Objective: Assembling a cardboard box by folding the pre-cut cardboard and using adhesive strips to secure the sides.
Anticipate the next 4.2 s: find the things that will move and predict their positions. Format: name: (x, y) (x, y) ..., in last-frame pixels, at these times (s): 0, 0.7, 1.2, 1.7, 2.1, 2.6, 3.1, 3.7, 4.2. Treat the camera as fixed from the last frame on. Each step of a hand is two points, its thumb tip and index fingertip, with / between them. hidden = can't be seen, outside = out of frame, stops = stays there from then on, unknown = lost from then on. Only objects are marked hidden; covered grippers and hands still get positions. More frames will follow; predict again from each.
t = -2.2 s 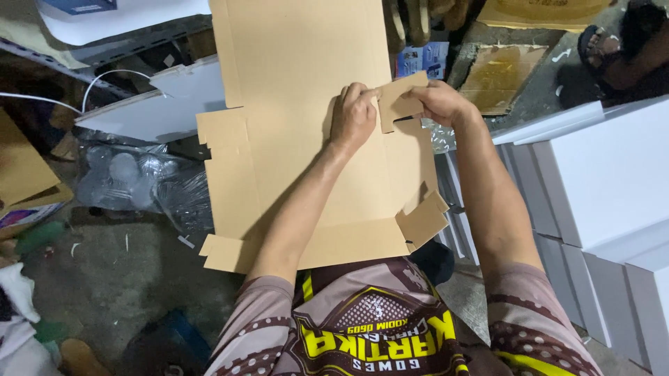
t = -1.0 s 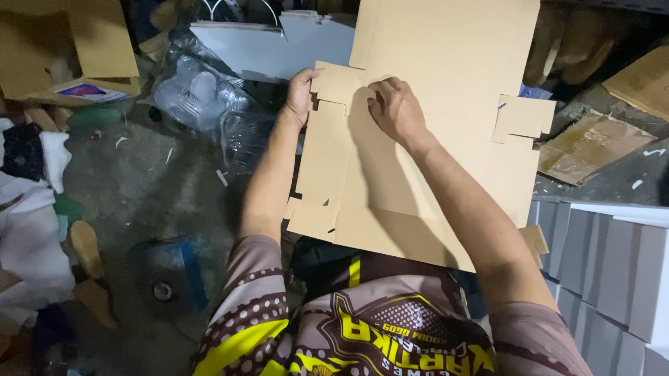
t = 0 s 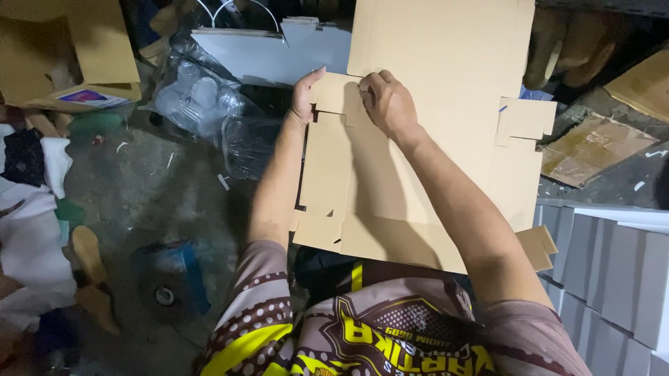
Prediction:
brown and white pre-cut cardboard box blank: (429, 127) (425, 130) (421, 132) (418, 132) (432, 124) (440, 125) (432, 106) (435, 157) (418, 175)
left hand: (324, 69)/(333, 75) (320, 70)/(323, 75) (347, 76)/(334, 49) (356, 65)/(345, 63) (361, 45)/(358, 34) (366, 67)/(371, 59) (373, 49)/(371, 39) (350, 120)/(365, 107) (340, 137)/(363, 131)
right hand: (370, 89)/(364, 89) (480, 87)/(482, 87) (537, 103)/(544, 93) (508, 92)/(525, 77) (534, 102)/(538, 95) (546, 118)/(537, 99) (526, 81)/(550, 60) (510, 140)/(504, 120) (509, 154)/(488, 132)

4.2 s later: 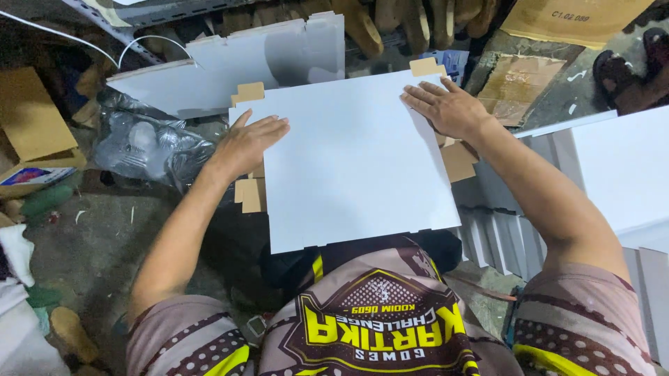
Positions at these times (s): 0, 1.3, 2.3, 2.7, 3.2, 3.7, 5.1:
brown and white pre-cut cardboard box blank: (353, 157) (351, 159) (355, 166) (353, 159) (343, 132) (345, 139) (349, 132)
left hand: (268, 142)/(289, 130) (315, 149)/(301, 118) (270, 184)/(287, 154) (266, 176)/(286, 158) (286, 124)/(263, 125) (285, 133)/(287, 121) (350, 146)/(346, 119)
right hand: (429, 114)/(405, 98) (371, 97)/(379, 80) (430, 151)/(410, 129) (423, 158)/(410, 138) (410, 110)/(432, 93) (408, 120)/(430, 87) (378, 147)/(395, 112)

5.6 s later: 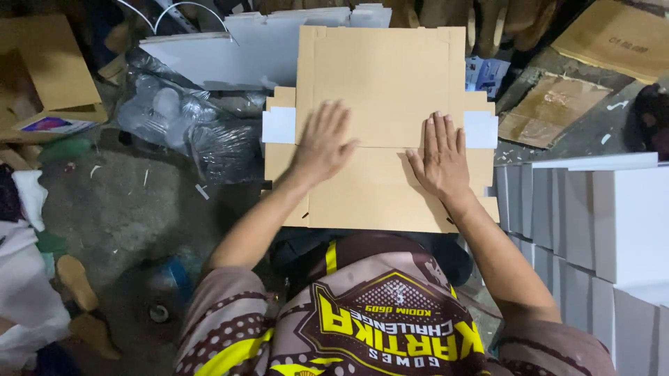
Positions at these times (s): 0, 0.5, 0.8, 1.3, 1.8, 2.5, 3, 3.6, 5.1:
brown and white pre-cut cardboard box blank: (380, 136) (375, 135) (372, 132) (378, 127) (375, 133) (375, 132) (388, 125) (405, 146) (396, 144)
left hand: (358, 143)/(349, 111) (400, 156)/(407, 124) (415, 164)/(414, 128) (414, 163)/(416, 127) (416, 163)/(417, 127) (429, 163)/(438, 130) (454, 136)/(465, 102) (517, 59)/(489, 60) (515, 62)/(480, 63)
right hand: (407, 153)/(429, 121) (408, 149)/(429, 119) (494, 125)/(495, 111) (477, 126)/(479, 112) (444, 136)/(452, 115) (442, 131)/(452, 103) (449, 90)/(463, 80) (477, 94)/(496, 104) (445, 153)/(456, 154)

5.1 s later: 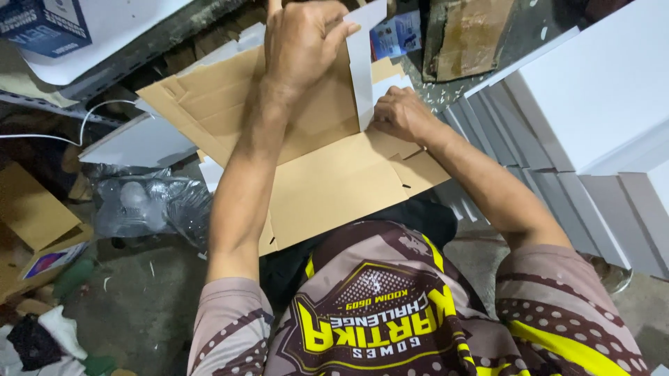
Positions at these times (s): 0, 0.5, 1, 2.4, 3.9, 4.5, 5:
brown and white pre-cut cardboard box blank: (314, 141) (310, 141) (311, 146) (304, 144) (297, 150) stops
left hand: (359, 22)/(328, 38) (356, 24)/(342, 39) (361, 30)/(349, 41) (362, 27)/(350, 42) (359, 32)/(346, 46) (368, 32)/(366, 31) (370, 48)/(363, 23)
right hand: (372, 125)/(382, 122) (389, 53)/(388, 40) (386, 29)/outside (382, 29)/outside (371, 42)/(368, 34) (381, 19)/(377, 30) (393, 10)/outside

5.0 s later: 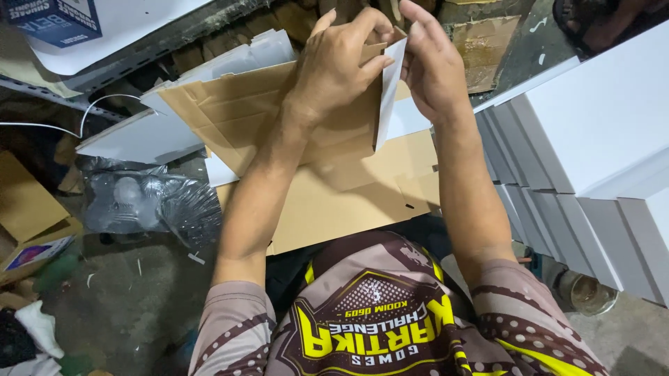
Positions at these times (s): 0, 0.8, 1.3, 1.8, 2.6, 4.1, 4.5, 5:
brown and white pre-cut cardboard box blank: (311, 155) (302, 155) (305, 153) (307, 147) (294, 149) (308, 145) stops
left hand: (390, 62)/(386, 39) (384, 60)/(378, 32) (133, 80)/(93, 57) (242, 162)/(236, 165) (232, 168)/(225, 163) (250, 146)/(250, 149) (262, 157)/(245, 165) (259, 154)/(249, 160)
right hand: (414, 28)/(403, 6) (367, 107)/(370, 75) (369, 108)/(371, 87) (349, 90)/(390, 38) (238, 90)/(260, 84) (206, 97)/(224, 90) (205, 104)/(224, 98) (201, 102)/(217, 95)

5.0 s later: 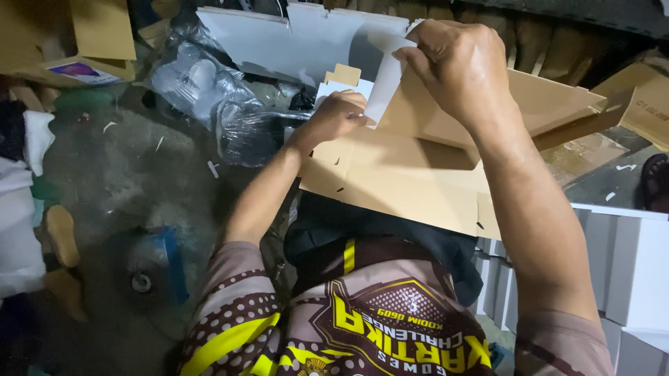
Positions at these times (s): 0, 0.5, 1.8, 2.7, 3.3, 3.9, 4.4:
left hand: (371, 122)/(359, 122) (390, 78)/(388, 83) (364, 56)/(379, 41) (326, 27)/outside (386, 71)/(388, 50) (387, 59)/(390, 59) (405, 62)/(396, 26)
right hand: (402, 52)/(423, 55) (403, 59)/(419, 60) (400, 59)/(416, 59) (401, 57)/(415, 54) (395, 55)/(399, 47) (401, 46)/(400, 48) (440, 49)/(442, 54)

